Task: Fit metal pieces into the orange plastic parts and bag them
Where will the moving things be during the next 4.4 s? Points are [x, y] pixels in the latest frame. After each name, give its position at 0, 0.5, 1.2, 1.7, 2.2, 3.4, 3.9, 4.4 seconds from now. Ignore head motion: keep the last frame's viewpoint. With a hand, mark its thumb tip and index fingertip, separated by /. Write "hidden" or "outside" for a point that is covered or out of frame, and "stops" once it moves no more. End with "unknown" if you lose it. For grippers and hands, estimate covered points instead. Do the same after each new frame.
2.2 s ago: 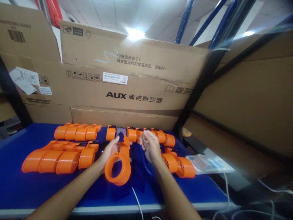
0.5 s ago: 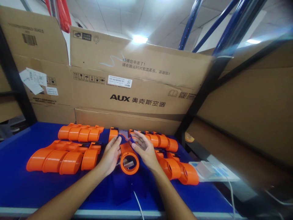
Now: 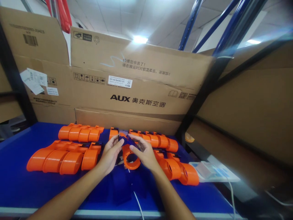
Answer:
orange plastic tape dispenser: [130, 156] [127, 152] [119, 143] [120, 140] [133, 148] [107, 130] [105, 133] [105, 133]
orange plastic tape dispenser: [95, 134] [95, 134] [95, 134] [95, 134] [95, 134] hidden hidden [94, 127]
translucent blue plastic cover: [131, 148] [131, 145] [131, 147] [132, 146] [138, 137] hidden hidden hidden
left hand: [124, 139]/[122, 134] [122, 141]/[120, 131] [125, 142]/[120, 134] [124, 142]/[119, 129] [130, 159]/[134, 141] [106, 136]/[111, 125] unknown
right hand: [130, 146]/[130, 135] [129, 148]/[129, 138] [127, 153]/[129, 137] [128, 150]/[132, 134] unknown

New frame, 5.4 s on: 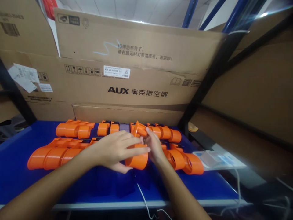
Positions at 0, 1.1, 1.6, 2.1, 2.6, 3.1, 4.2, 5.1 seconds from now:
orange plastic tape dispenser: [138, 151] [120, 151] [124, 153] [127, 155] [127, 155] [126, 155] [127, 158] [112, 140]
silver metal blade: hidden [131, 157] [137, 132] [138, 131] [138, 131] [137, 133] [132, 132] [115, 122]
left hand: [132, 169]/[149, 148] [120, 131]/[120, 133] [122, 132]/[122, 130] [125, 134]/[124, 131] [125, 134]/[126, 131] [126, 134]/[126, 134] [128, 136]/[129, 130] [111, 122]/[117, 129]
right hand: [147, 126]/[143, 137] [135, 155]/[136, 153] [141, 132]/[142, 133] [143, 130]/[143, 130] [142, 129]/[143, 129] [140, 131]/[140, 132] [138, 133]/[135, 133] [126, 155]/[121, 156]

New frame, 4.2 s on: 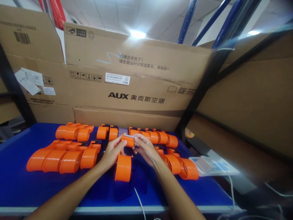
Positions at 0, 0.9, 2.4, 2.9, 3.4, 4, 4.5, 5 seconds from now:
orange plastic tape dispenser: [124, 162] [111, 144] hidden [124, 159] stops
silver metal blade: [130, 136] [114, 126] hidden hidden hidden hidden hidden hidden
black plastic strip: hidden hidden [134, 139] [128, 137] [127, 137] [125, 138] stops
left hand: [126, 140]/[127, 135] [110, 126]/[116, 133] unknown
right hand: [136, 137]/[133, 137] [123, 159]/[119, 159] [136, 138]/[136, 135] [133, 140]/[133, 133] [131, 141]/[130, 135] [138, 140]/[139, 149] [135, 142]/[135, 148] [131, 155]/[132, 152]

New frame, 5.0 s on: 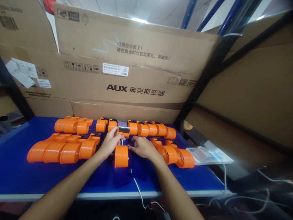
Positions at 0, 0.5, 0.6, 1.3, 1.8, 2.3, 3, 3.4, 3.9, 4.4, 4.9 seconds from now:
orange plastic tape dispenser: [122, 152] [123, 152] [123, 152] [124, 153] [122, 156] [121, 155] [117, 150] [118, 150] [120, 148] [126, 146] [129, 141]
translucent blue plastic cover: hidden hidden hidden hidden hidden hidden hidden hidden [130, 145] [129, 134] [128, 134]
small blue plastic piece: hidden [133, 131] [132, 131] [129, 136] [130, 131] [128, 133] [117, 126] [117, 127] [119, 126] [121, 127] hidden
left hand: [124, 134]/[123, 131] [125, 134]/[124, 130] [125, 133]/[124, 130] [126, 133]/[124, 131] [127, 134]/[125, 124] [127, 133]/[129, 132] [116, 123]/[125, 127] [115, 124]/[120, 126] [116, 125]/[121, 126] [119, 127]/[118, 122] [122, 132]/[120, 123]
right hand: [131, 147]/[132, 144] [132, 132]/[135, 135] [131, 133]/[134, 136] [128, 136]/[132, 139] [134, 130]/[130, 127] [130, 132]/[133, 130] [123, 150]/[127, 150] [130, 138]/[131, 142] [132, 130]/[133, 136] [131, 132]/[132, 128] [131, 133]/[131, 126]

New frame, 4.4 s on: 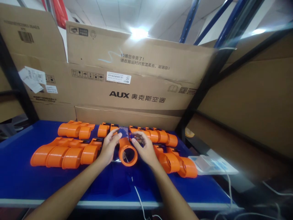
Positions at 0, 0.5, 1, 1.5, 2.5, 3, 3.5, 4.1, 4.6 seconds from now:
orange plastic tape dispenser: [128, 152] [130, 148] [122, 137] [120, 138] [135, 144] [123, 138] [94, 122] [94, 128] [94, 130]
translucent blue plastic cover: [130, 141] [129, 140] [133, 142] [132, 143] [143, 131] [133, 131] [101, 120] hidden hidden
left hand: [121, 133]/[120, 128] [124, 138]/[121, 129] [126, 139]/[122, 128] [126, 140]/[121, 131] [134, 161]/[135, 137] [121, 146]/[123, 128] [94, 129]/[97, 116] [93, 135]/[100, 121] [85, 134]/[91, 123]
right hand: [133, 138]/[133, 134] [133, 139]/[133, 132] [129, 146]/[132, 133] [128, 148]/[130, 133] [146, 134]/[139, 140] [145, 135]/[131, 139] [147, 135]/[130, 142] stops

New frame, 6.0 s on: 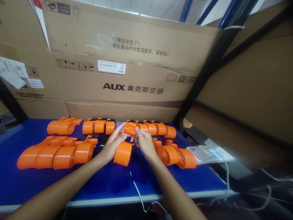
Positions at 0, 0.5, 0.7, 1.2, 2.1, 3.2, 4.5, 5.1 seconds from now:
orange plastic tape dispenser: [124, 149] [114, 147] [115, 148] [118, 152] [117, 154] [117, 158] [120, 153] [120, 155]
left hand: [127, 133]/[126, 122] [114, 133]/[111, 123] [114, 133]/[112, 124] [118, 136]/[116, 126] [120, 137]/[118, 126] [120, 140]/[122, 128] [117, 133]/[117, 126] [119, 135]/[118, 127]
right hand: [138, 126]/[133, 137] [121, 155]/[121, 149] [121, 148]/[122, 148] [139, 127]/[138, 128] [133, 132]/[134, 128] [131, 135]/[131, 125] [135, 130]/[134, 127] [133, 131]/[133, 128]

